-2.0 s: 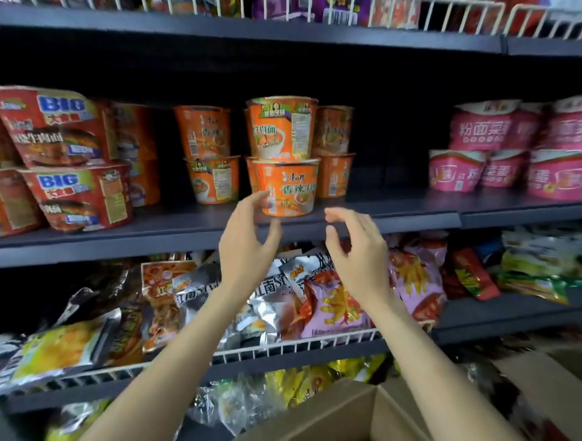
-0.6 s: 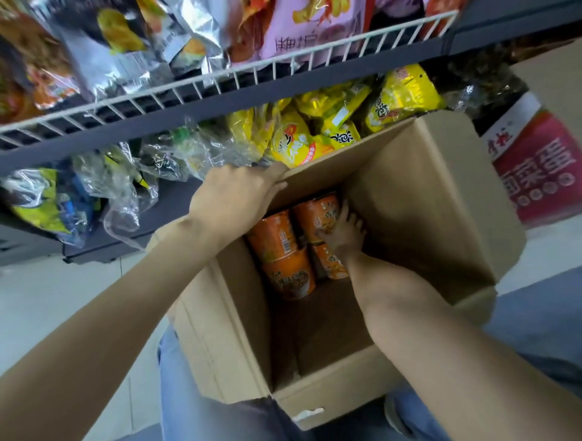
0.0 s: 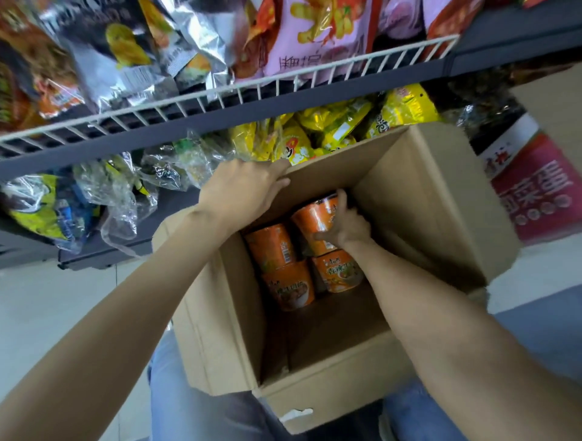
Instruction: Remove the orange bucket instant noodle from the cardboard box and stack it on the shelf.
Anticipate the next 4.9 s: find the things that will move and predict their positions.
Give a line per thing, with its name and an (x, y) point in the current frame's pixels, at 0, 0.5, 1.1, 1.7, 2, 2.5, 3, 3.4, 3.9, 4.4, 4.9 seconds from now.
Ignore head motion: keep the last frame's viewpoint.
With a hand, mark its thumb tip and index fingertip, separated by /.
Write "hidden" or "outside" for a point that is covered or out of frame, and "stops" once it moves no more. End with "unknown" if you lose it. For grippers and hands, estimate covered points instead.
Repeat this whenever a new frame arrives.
orange instant noodle bucket: (318, 225) (383, 170) hidden outside stops
orange instant noodle bucket: (270, 247) (270, 247) (270, 247) (270, 247) (270, 247) (293, 244) (306, 232) (337, 187) hidden hidden hidden
open brown cardboard box: (336, 273) (332, 281) (334, 196) (340, 252) (360, 283) (401, 307) (388, 279) (311, 280) (329, 175) stops
left hand: (284, 180)/(272, 169) (274, 174)/(268, 155) outside (275, 150)/(258, 127) (264, 180)/(257, 166) (291, 218)/(290, 209) (298, 183)/(294, 167) (245, 158)/(246, 146) outside outside outside
right hand: (310, 235)/(339, 188) (380, 197)/(455, 87) unknown

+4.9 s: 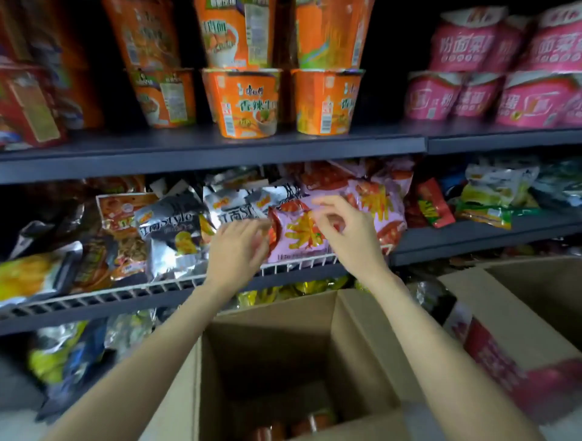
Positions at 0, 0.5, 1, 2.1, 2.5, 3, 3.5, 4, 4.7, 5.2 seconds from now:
orange instant noodle bucket: (268, 433) (268, 433) outside (328, 356) (350, 344) (371, 173) (404, 104) (387, 103) stops
orange instant noodle bucket: (314, 424) (314, 424) (314, 424) (314, 424) (314, 424) (314, 424) (314, 424) (314, 424) (314, 424) outside
open brown cardboard box: (291, 377) outside outside outside (364, 303) (364, 303) (364, 303) (364, 303) (293, 433) outside
left hand: (270, 235)/(269, 225) (252, 329)/(247, 322) (254, 375)/(255, 367) (246, 339)/(246, 324) (287, 349)/(289, 334) (354, 211)/(333, 161) (359, 150)/(356, 124) (329, 172)/(339, 142) (259, 334)/(255, 315) (272, 382)/(271, 372)
right hand: (317, 216)/(311, 205) (298, 398)/(293, 385) (275, 438)/(275, 427) (339, 369)/(355, 335) (350, 359)/(369, 325) (367, 179)/(411, 138) (393, 92)/(451, 74) (380, 140)/(398, 119) (337, 380)/(333, 369) (328, 424)/(329, 406)

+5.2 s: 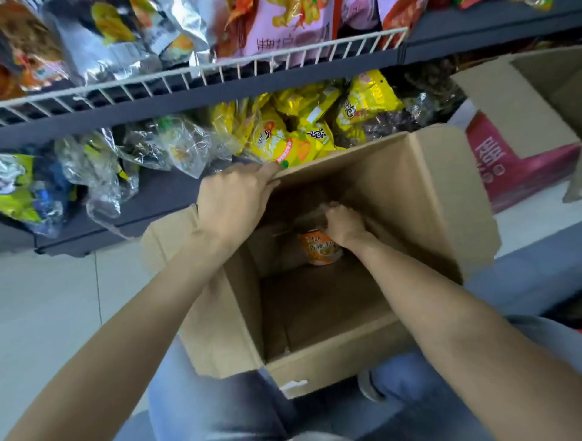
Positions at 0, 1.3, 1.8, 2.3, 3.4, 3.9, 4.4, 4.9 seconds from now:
orange instant noodle bucket: (320, 246) (323, 218) outside hidden hidden hidden hidden hidden
open brown cardboard box: (327, 259) (324, 232) (338, 187) (338, 187) hidden hidden hidden hidden
left hand: (271, 182)/(269, 173) (274, 148)/(265, 137) outside unknown
right hand: (321, 223)/(321, 211) (314, 217)/(314, 189) outside unknown

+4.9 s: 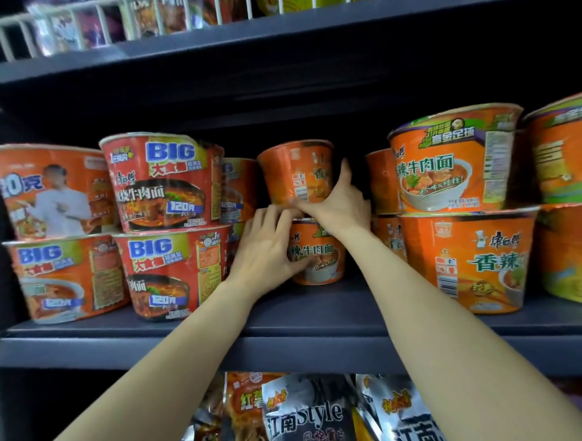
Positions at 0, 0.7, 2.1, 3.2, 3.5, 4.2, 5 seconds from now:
orange instant noodle bucket: (454, 159) (454, 159) (454, 159) (300, 175) (299, 173) (294, 176) (300, 173)
orange instant noodle bucket: (469, 260) (469, 260) (469, 260) (307, 263) stops
orange instant noodle bucket: (297, 173) (310, 177) (306, 184) hidden hidden hidden hidden
left hand: (314, 258)/(295, 215) (306, 253)/(289, 214) (299, 246)/(292, 233) (312, 262)/(252, 208) (309, 264)/(254, 209) (307, 263)/(260, 215) (300, 264)/(255, 205)
right hand: (290, 197)/(346, 155) (298, 201)/(348, 154) (454, 202)/(441, 183) (326, 249)/(321, 211) (265, 200)/(342, 140) (290, 197)/(340, 150) (310, 246)/(346, 184)

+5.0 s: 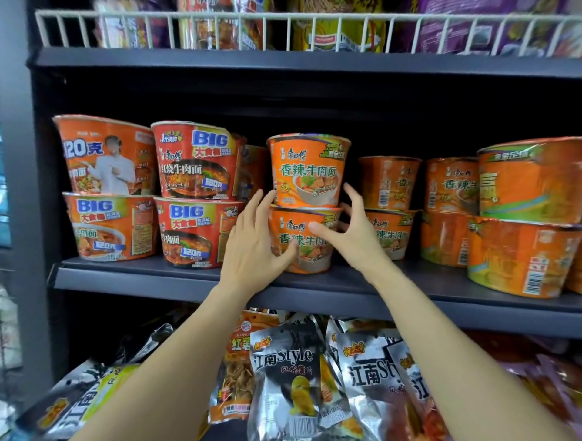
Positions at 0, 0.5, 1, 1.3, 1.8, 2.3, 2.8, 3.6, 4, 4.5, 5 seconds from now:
orange instant noodle bucket: (522, 256) (522, 256) (522, 256) (522, 256) (522, 256) (522, 256) (522, 256) (522, 256) (522, 256) (522, 256) (494, 256)
orange instant noodle bucket: (531, 180) (531, 180) (531, 180) (531, 180) (531, 180) (531, 180) (531, 180) (531, 180) (531, 180) (531, 180) (507, 176)
orange instant noodle bucket: (390, 234) (390, 234) (383, 234) (388, 236) (402, 235) (399, 236) (399, 237) (396, 237) (397, 238) (423, 231) (423, 231)
left hand: (300, 237)/(271, 189) (309, 247)/(272, 187) (304, 241)/(293, 196) (299, 236)/(305, 211) (376, 232)/(377, 200) (377, 222)/(382, 194) (371, 225)/(368, 200) (367, 223)/(364, 197) (370, 223)/(368, 200) (437, 232)/(430, 219) (549, 258)/(465, 203)
right hand: (309, 225)/(341, 182) (300, 225)/(336, 186) (385, 226)/(392, 203) (385, 226)/(392, 203) (391, 217)/(383, 202) (376, 190)/(416, 164) (372, 203)/(406, 164) (377, 206)/(399, 181) (379, 212)/(396, 194) (564, 222)/(548, 217) (521, 289)/(543, 218)

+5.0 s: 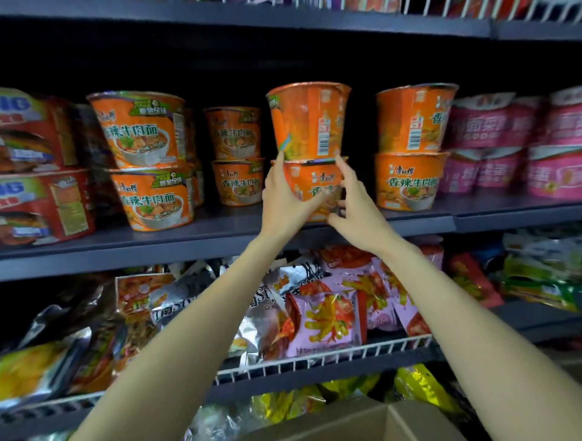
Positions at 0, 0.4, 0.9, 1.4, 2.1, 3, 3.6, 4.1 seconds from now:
orange instant noodle bucket: (311, 190) (240, 191) stops
orange instant noodle bucket: (309, 122) (230, 125) stops
orange instant noodle bucket: (302, 174) (302, 174) (302, 174) (302, 174) (302, 174) (302, 174) (315, 180) (313, 180)
left hand: (332, 187)/(285, 149) (263, 202)/(196, 154) (249, 199)/(193, 158) (254, 201)/(195, 160) (251, 201)/(195, 159) (257, 210)/(257, 197) (323, 170)/(305, 152) (308, 180)/(298, 153)
right hand: (326, 213)/(335, 155) (261, 212)/(254, 170) (252, 189)/(264, 152) (219, 142)/(266, 110) (223, 150)/(266, 104) (339, 169)/(331, 163) (331, 164)/(320, 150) (324, 168)/(321, 151)

